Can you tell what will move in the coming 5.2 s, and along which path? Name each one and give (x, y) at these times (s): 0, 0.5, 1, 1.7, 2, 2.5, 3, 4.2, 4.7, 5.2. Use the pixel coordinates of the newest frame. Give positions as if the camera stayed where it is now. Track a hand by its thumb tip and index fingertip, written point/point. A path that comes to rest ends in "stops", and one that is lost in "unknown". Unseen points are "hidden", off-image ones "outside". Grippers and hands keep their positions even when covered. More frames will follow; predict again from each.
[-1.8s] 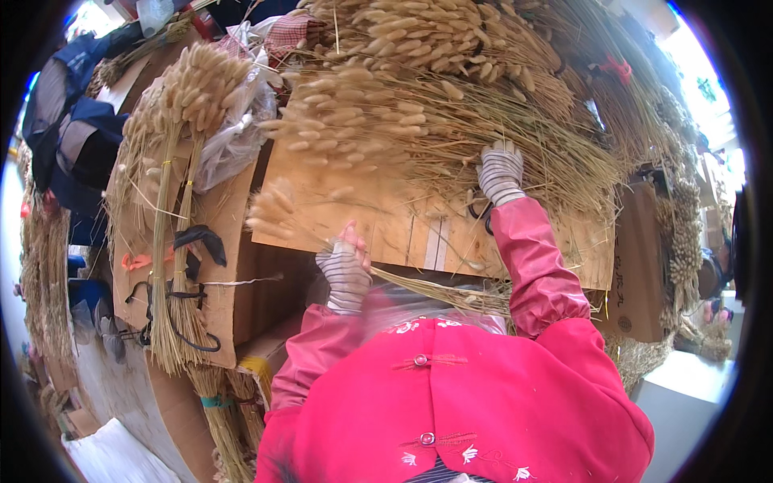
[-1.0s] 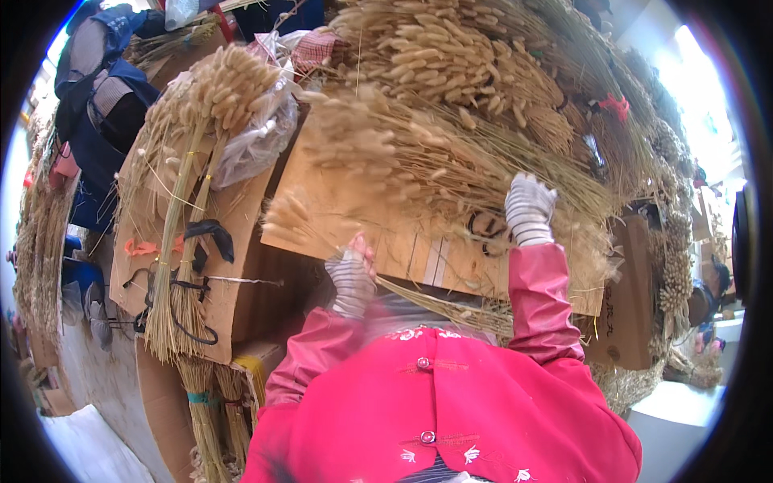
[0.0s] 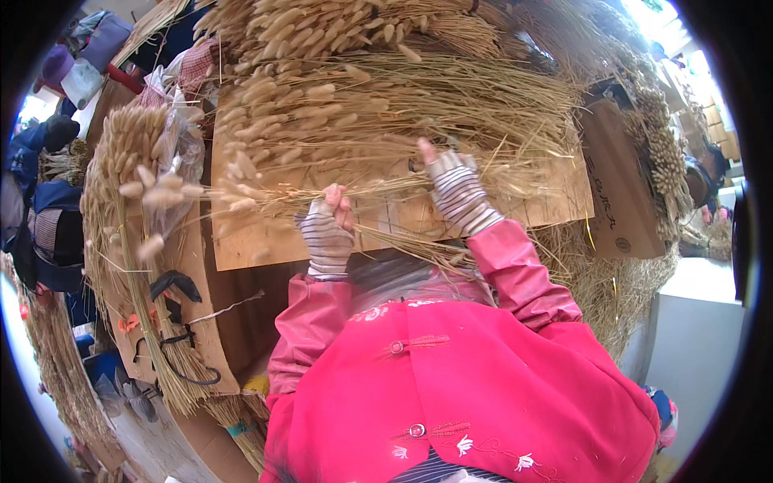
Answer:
small bunch of bunny tail grass: (341, 225) (279, 257) (240, 303) (340, 244) (326, 271) (305, 302) (300, 278) (324, 257) (312, 261) (306, 260)
loose heap of bunny tail grass: (399, 115) (399, 115) (399, 115) (399, 115) (399, 115) (371, 119) (374, 88) (366, 96) stops
handful of long grass stalks: (332, 193) (292, 210) (297, 250) (325, 192) (359, 175) hidden hidden hidden hidden hidden
left hand: (327, 187)/(336, 191) (233, 234)/(242, 234) (183, 278)/(195, 276) (306, 196)/(317, 202) (297, 231)/(301, 222) (290, 273)/(288, 256) (281, 252)/(279, 239) (282, 241)/(291, 220) (285, 231)/(289, 222) (277, 233)/(287, 230)
right hand: (437, 180)/(426, 140) (483, 131)/(499, 102) (474, 142)/(473, 102) (597, 230)/(600, 221) (604, 207)/(606, 190) (409, 195)/(390, 158) (384, 131)/(375, 104) (352, 188)/(352, 174) (334, 190)/(329, 177) (332, 216)/(337, 204)

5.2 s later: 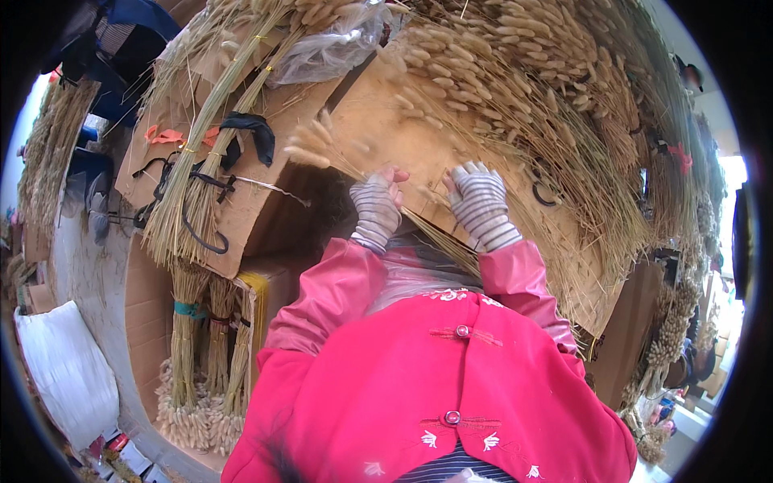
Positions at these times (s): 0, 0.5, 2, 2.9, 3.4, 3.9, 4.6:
small bunch of bunny tail grass: (394, 205) (397, 204) (403, 200) (409, 203) (414, 204) (405, 214) (403, 205)
left hand: (390, 164)/(397, 169) (392, 166)/(396, 170) (408, 167)/(417, 179) (423, 180)/(432, 191) (439, 190)/(445, 195) (423, 181)/(432, 183) (412, 169)/(423, 170)
right hand: (445, 188)/(455, 183) (432, 189)/(433, 191) (420, 160)/(427, 161) (417, 139)/(420, 139) (435, 206)/(444, 215) (461, 205)/(460, 216) (445, 212)/(449, 220)

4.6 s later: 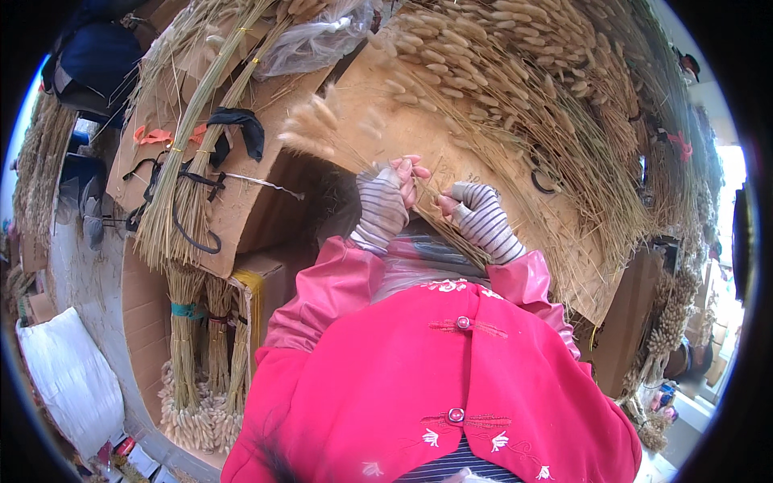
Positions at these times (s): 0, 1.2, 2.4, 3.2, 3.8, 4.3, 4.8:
single thin grass stem: hidden hidden (453, 198) (486, 154) (512, 165) (542, 198) hidden
left hand: (407, 159)/(418, 160) (397, 158)/(405, 159) (377, 154)/(387, 153) (394, 152)/(400, 157) (397, 154)/(401, 155) (388, 155)/(394, 155) (414, 156)/(428, 161)
right hand: (442, 202)/(446, 210) (517, 218)/(529, 221) (503, 221)/(503, 226) (568, 193)/(564, 197) (603, 206)/(599, 206) (605, 233)/(602, 236) (511, 179)/(511, 163)

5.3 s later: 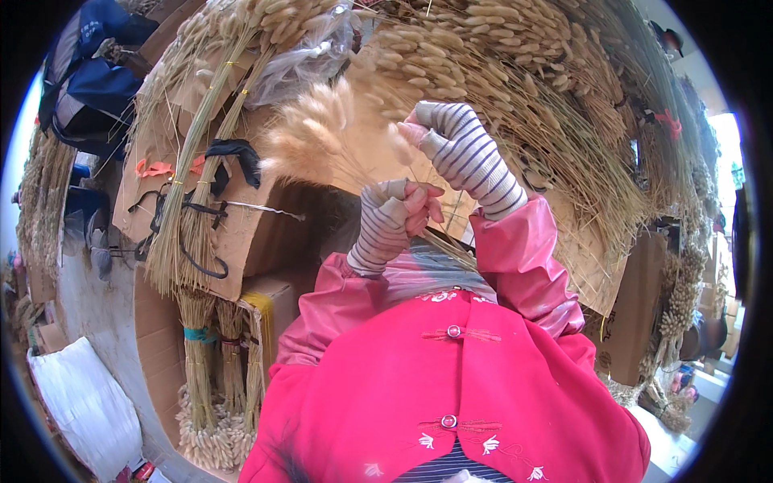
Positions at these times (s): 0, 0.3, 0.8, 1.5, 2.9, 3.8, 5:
small bunch of bunny tail grass: (399, 208) (399, 208) (392, 216) (386, 214) (385, 211) (386, 211) (378, 209)
left hand: (421, 188)/(436, 191) (419, 184)/(429, 193) (391, 176)/(400, 177) (379, 179)/(384, 179) (376, 175)/(389, 171) (379, 177)/(386, 174) (365, 169)/(379, 166)
right hand: (407, 129)/(413, 136) (412, 126)/(424, 126) (460, 136)/(472, 135) (529, 159)/(531, 154) (512, 237)/(513, 235) (447, 135)/(452, 127) (512, 226)/(505, 210)

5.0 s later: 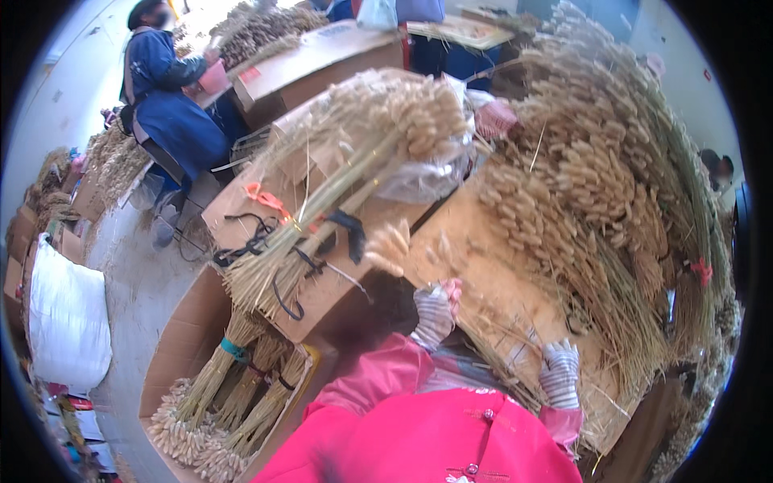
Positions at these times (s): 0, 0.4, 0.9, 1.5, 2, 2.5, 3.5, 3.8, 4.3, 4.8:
small bunch of bunny tail grass: (444, 316) (440, 317) (432, 317) (461, 274) (474, 286) (478, 282) (473, 292) (465, 290) stops
left hand: (446, 281)/(457, 283) (440, 286)/(445, 287) (440, 285)/(449, 291) (473, 242)/(481, 245) (487, 269)/(500, 250) (496, 266)/(509, 259) (459, 243)/(491, 251) (448, 240)/(476, 249) (440, 238)/(467, 243) (431, 236)/(461, 242)
right hand: (545, 359)/(543, 344) (547, 348)/(540, 338) (557, 285)/(563, 275) (503, 302)/(498, 297) (524, 295)/(518, 305) (497, 306)/(498, 306) (504, 312)/(502, 304) (534, 331)/(533, 330) (500, 327)/(508, 328) (544, 342)/(553, 343)

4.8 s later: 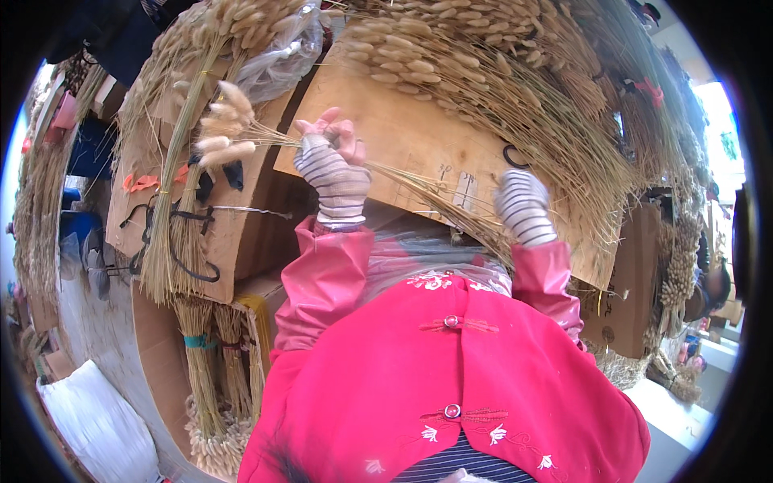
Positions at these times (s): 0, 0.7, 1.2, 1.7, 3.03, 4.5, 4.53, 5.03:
small bunch of bunny tail grass: (358, 161) (359, 159) (363, 155) (363, 157) (398, 167) (433, 167) (432, 167) (424, 174)
left hand: (296, 122)/(336, 112) (294, 121)/(335, 108) (303, 111)/(340, 102) (307, 115)/(344, 105) (365, 118)/(400, 116) (429, 143)/(460, 147) (429, 143)/(460, 147) (403, 145)/(449, 148)
right hand: (488, 188)/(499, 186) (449, 186)/(456, 186) (436, 189)/(450, 189) (435, 187)/(448, 193) (507, 261)/(495, 200) (397, 121)/(404, 116) (398, 124)/(404, 118) (453, 196)/(450, 186)

